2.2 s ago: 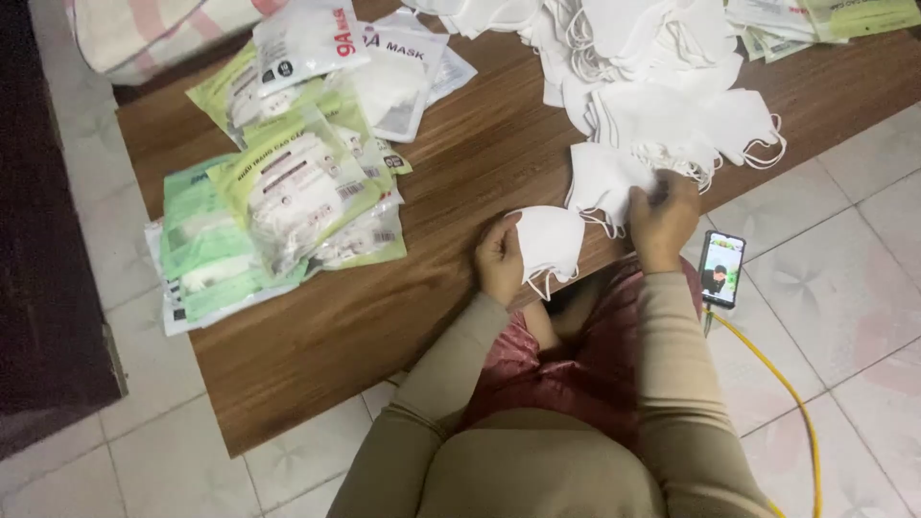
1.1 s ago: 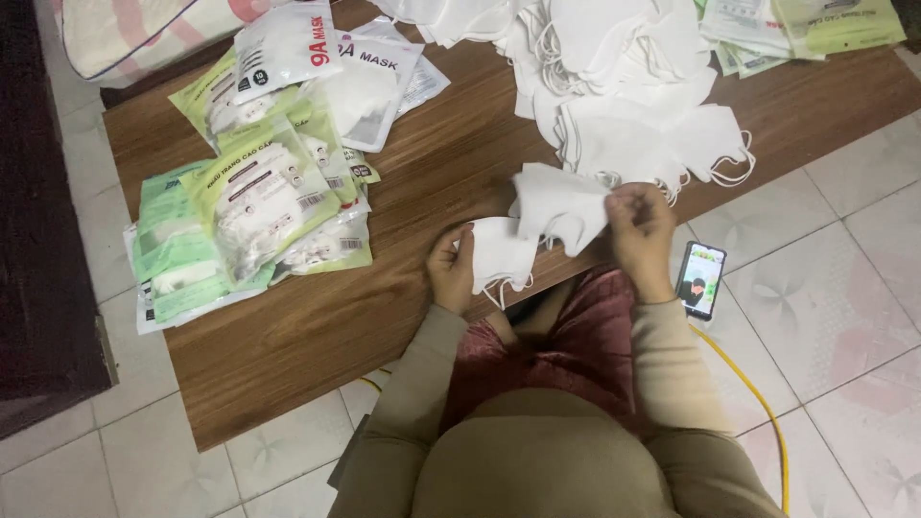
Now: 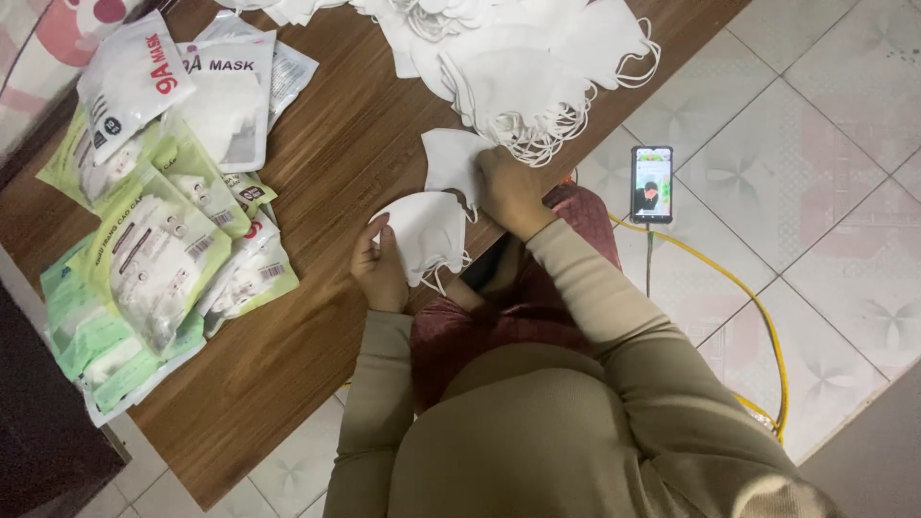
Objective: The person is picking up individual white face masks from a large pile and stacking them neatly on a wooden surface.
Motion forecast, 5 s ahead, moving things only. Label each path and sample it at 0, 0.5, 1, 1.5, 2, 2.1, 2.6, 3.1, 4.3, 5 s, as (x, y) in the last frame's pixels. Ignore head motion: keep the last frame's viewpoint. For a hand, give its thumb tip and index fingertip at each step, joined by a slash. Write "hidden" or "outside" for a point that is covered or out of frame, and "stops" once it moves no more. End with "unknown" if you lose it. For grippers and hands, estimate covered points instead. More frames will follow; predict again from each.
white face mask: (453, 158) (436, 174) (433, 221) (433, 221) hidden hidden hidden hidden hidden hidden
white face mask: hidden hidden (492, 80) (492, 97) (427, 204) (422, 213) (432, 215) (432, 215) (432, 215) hidden
white face mask: hidden hidden hidden hidden hidden hidden (483, 81) (487, 69) (478, 79) (423, 221)
left hand: (387, 223)/(382, 209) (376, 231)/(376, 221) (392, 217)/(367, 192) (404, 221)/(401, 204) stops
right hand: (481, 174)/(481, 170) (479, 184)/(478, 174) (470, 148)/(475, 133) (518, 95)/(524, 70) (441, 198)/(455, 181) (433, 213)/(444, 197) (510, 94)/(519, 65) (522, 85)/(522, 82) (495, 92)/(495, 94) (440, 253)/(434, 237)

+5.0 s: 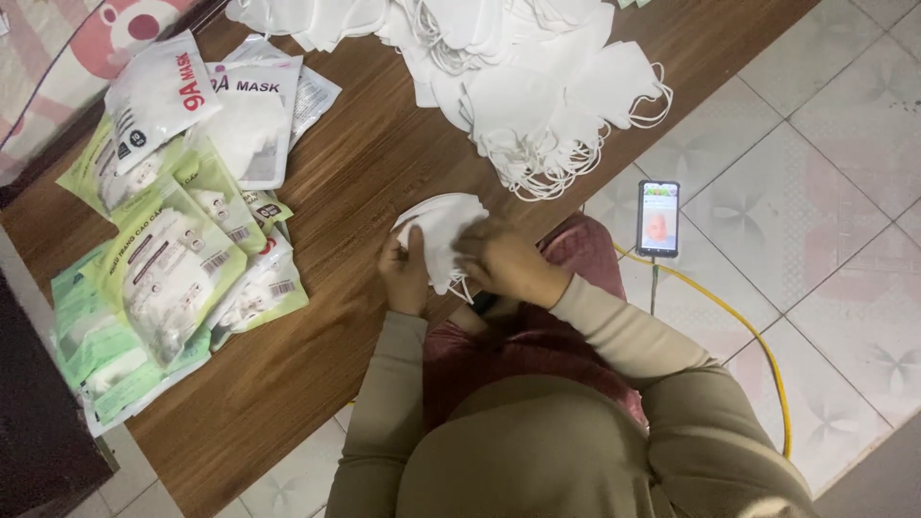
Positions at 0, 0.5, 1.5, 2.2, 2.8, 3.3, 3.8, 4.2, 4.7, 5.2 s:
white face mask: hidden (499, 108) (486, 117) (451, 235) (451, 235) hidden hidden hidden hidden hidden
white face mask: hidden hidden hidden (503, 120) (486, 139) (449, 236) (449, 236) hidden hidden hidden
white face mask: hidden hidden hidden hidden hidden (509, 119) (494, 131) (441, 231) (447, 232) hidden
white face mask: hidden hidden hidden hidden hidden hidden hidden (541, 124) (547, 127) (451, 222)
right hand: (460, 265)/(455, 250) (443, 257)/(427, 242) (514, 140)/(513, 132) (510, 160)/(508, 140) (510, 167)/(507, 164) (476, 214)/(476, 201) (504, 165)/(503, 151) (442, 280)/(440, 275) (547, 157)/(550, 144) (471, 240)/(471, 228)

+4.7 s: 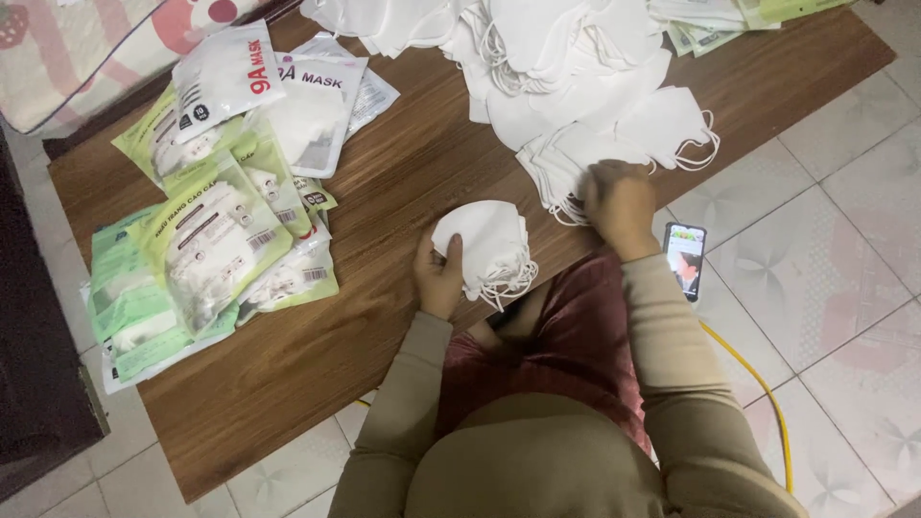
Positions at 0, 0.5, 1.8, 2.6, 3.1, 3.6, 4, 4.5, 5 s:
white face mask: (593, 151) (493, 228) (488, 232) hidden hidden hidden hidden hidden hidden
white face mask: (668, 124) (668, 124) (658, 112) (493, 225) (489, 229) (489, 229) hidden hidden hidden
white face mask: hidden hidden hidden (660, 114) (660, 114) (650, 114) (490, 214) stops
left hand: (455, 239)/(448, 221) (456, 237)/(464, 231) (458, 227)/(465, 227) (459, 226)/(463, 225) (453, 229)/(458, 221) (452, 226)/(452, 215) stops
right hand: (587, 180)/(591, 167) (508, 248)/(509, 236) (649, 152)/(652, 129) (510, 246)/(514, 232) (609, 161)/(611, 148) (652, 159)/(661, 150) (492, 259)/(493, 249) (595, 162)/(599, 148) (604, 161)/(609, 147)

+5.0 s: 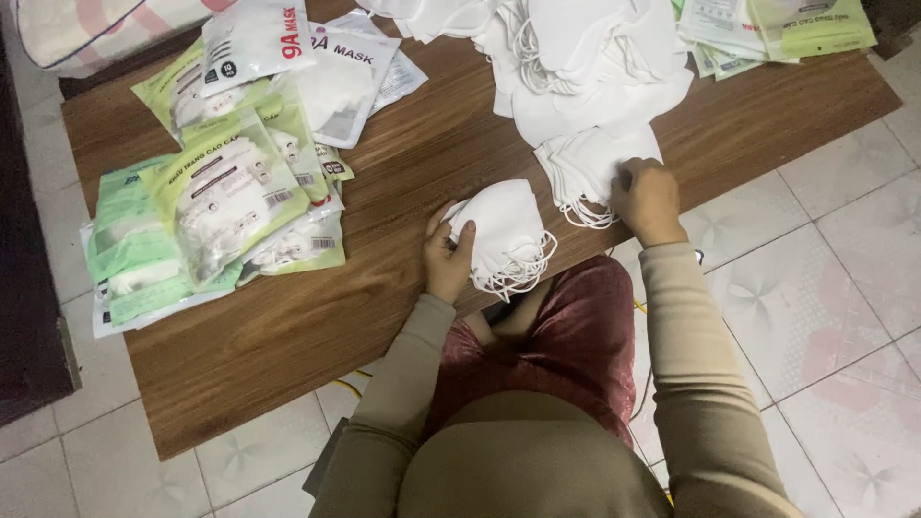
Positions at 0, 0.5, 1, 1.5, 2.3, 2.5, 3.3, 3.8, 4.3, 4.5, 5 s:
white face mask: (622, 151) (507, 207) (500, 217) (500, 217) hidden hidden hidden hidden hidden hidden hidden
white face mask: hidden (606, 158) (606, 158) (603, 155) (503, 215) (503, 215) hidden hidden hidden hidden hidden
white face mask: hidden hidden hidden hidden (610, 158) (609, 149) (502, 202) hidden hidden hidden hidden
white face mask: hidden hidden hidden hidden hidden hidden (593, 163) (513, 201) (516, 206) (516, 206) hidden
white face mask: hidden hidden hidden hidden hidden hidden hidden (607, 154) (607, 154) (601, 153) (524, 202)
left hand: (471, 222)/(467, 212) (468, 221)/(468, 214) (467, 221)/(466, 213) (468, 220)/(465, 211) (466, 220)/(463, 231) (465, 219)/(456, 232) (466, 210)/(459, 224) (487, 215)/(475, 198) (482, 209)/(484, 197) (485, 210)/(487, 199) (477, 211)/(488, 201)
right hand: (619, 184)/(624, 171) (543, 221)/(542, 205) (578, 197)/(577, 175) (621, 176)/(620, 167) (563, 199)/(562, 187) (584, 184)/(589, 171) (606, 190)/(605, 180) (513, 245)/(509, 236) (587, 190)/(596, 174) (601, 176)/(606, 167) (521, 241)/(519, 226)

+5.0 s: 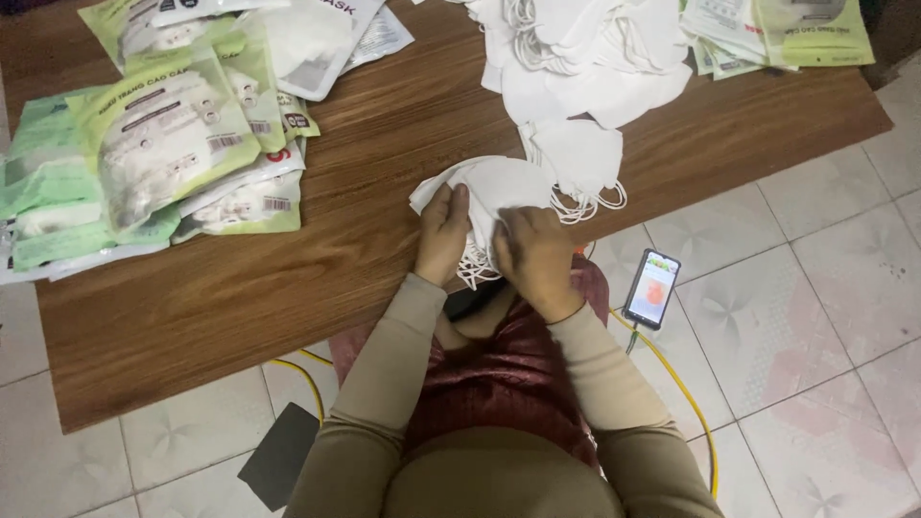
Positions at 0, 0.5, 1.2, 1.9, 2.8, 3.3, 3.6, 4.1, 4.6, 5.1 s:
white face mask: (583, 154) (576, 150) (496, 196) (494, 197) hidden hidden hidden hidden hidden hidden
white face mask: hidden hidden (565, 155) (567, 144) (485, 198) (486, 198) hidden hidden hidden hidden
white face mask: hidden hidden hidden hidden (557, 154) (555, 146) (537, 144) (475, 205) stops
left hand: (456, 195)/(469, 186) (472, 200)/(445, 163) (478, 194)/(475, 191) (465, 200)/(464, 184) (459, 196)/(464, 195) (451, 199)/(449, 175) (457, 200)/(460, 187) (455, 196)/(459, 191) (454, 201)/(454, 199) (455, 203)/(440, 172)
right hand: (499, 230)/(499, 214) (558, 194)/(566, 178) (491, 241)/(491, 229) (551, 181)/(557, 174) (488, 239)/(490, 223) (556, 177)/(556, 171) (576, 169)/(574, 159) (525, 197)/(522, 187) (560, 181)/(561, 173) (566, 184)/(565, 173)

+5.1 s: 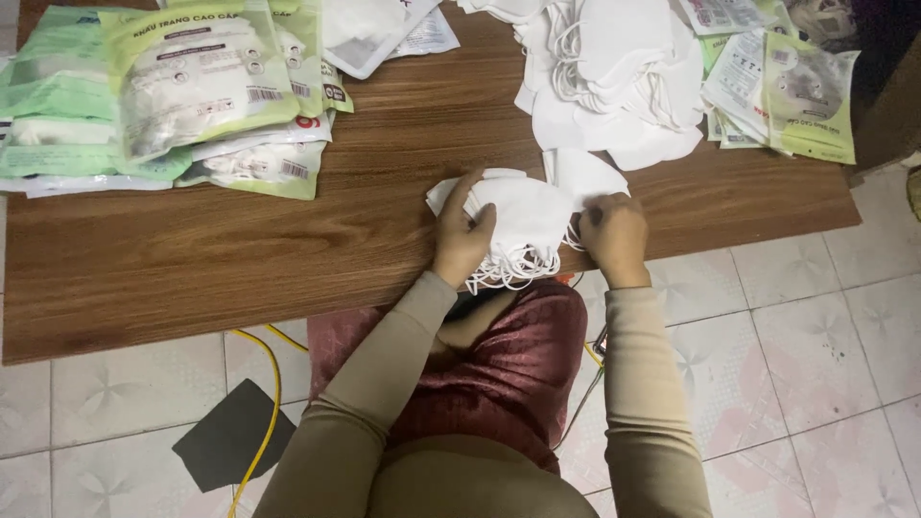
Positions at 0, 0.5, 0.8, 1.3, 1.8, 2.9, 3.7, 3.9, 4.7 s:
white face mask: (587, 176) (593, 167) (577, 171) (602, 179) (522, 215) (519, 216) hidden hidden hidden
white face mask: hidden hidden hidden hidden (595, 184) (611, 184) (529, 194) (537, 196) (521, 208)
left hand: (492, 207)/(487, 174) (494, 210)/(500, 201) (489, 197)/(500, 201) (471, 188)/(501, 200) (492, 184)/(504, 204) (492, 199)/(492, 198) (498, 199)/(494, 219) (499, 197)/(501, 211) (492, 196)/(495, 194)
right hand: (587, 217)/(589, 207) (636, 196)/(640, 190) (609, 208)/(612, 203) (630, 213)/(638, 209) (543, 236)/(541, 231) (642, 196)/(649, 191) (547, 195)/(573, 167) (567, 189)/(573, 181) (580, 204)/(600, 193)

